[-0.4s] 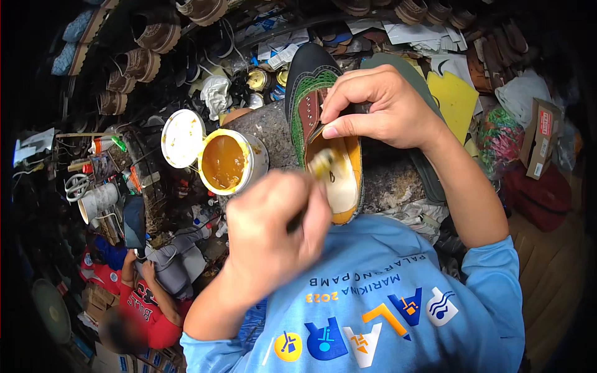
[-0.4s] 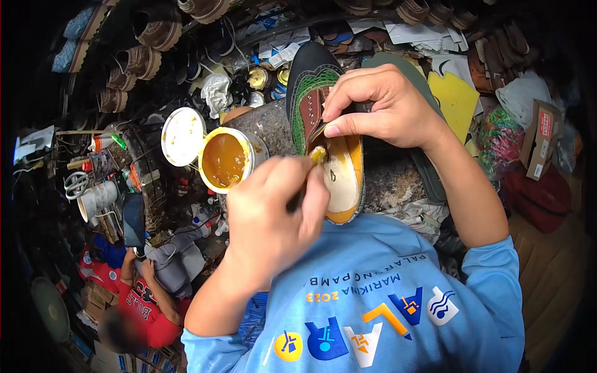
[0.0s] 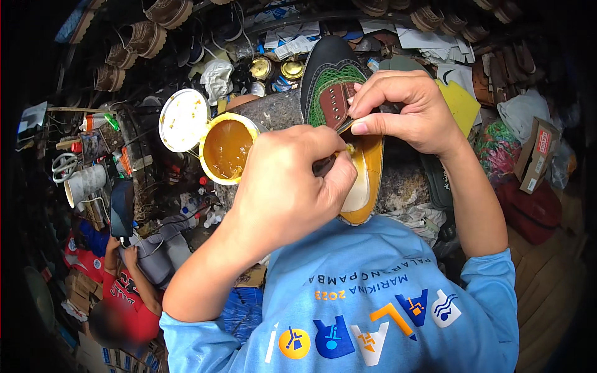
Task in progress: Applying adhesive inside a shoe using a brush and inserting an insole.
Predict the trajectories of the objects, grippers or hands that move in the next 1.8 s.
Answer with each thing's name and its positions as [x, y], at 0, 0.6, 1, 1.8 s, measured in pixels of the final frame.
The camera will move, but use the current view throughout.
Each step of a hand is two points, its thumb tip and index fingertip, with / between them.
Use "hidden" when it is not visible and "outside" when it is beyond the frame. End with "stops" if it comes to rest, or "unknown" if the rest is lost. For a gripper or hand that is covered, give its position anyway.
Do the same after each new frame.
green, black and brown leather shoe: [343, 127] [345, 128] [345, 129] [353, 136]
small glue brush: [329, 162] [333, 171] [327, 193] [328, 147]
left hand: [339, 157]/[337, 152] [334, 182]/[337, 176] [328, 204]/[345, 192] [314, 191]/[325, 181]
right hand: [357, 129]/[358, 117] [360, 130]/[362, 116] [360, 132]/[364, 119] [341, 122]/[338, 113]

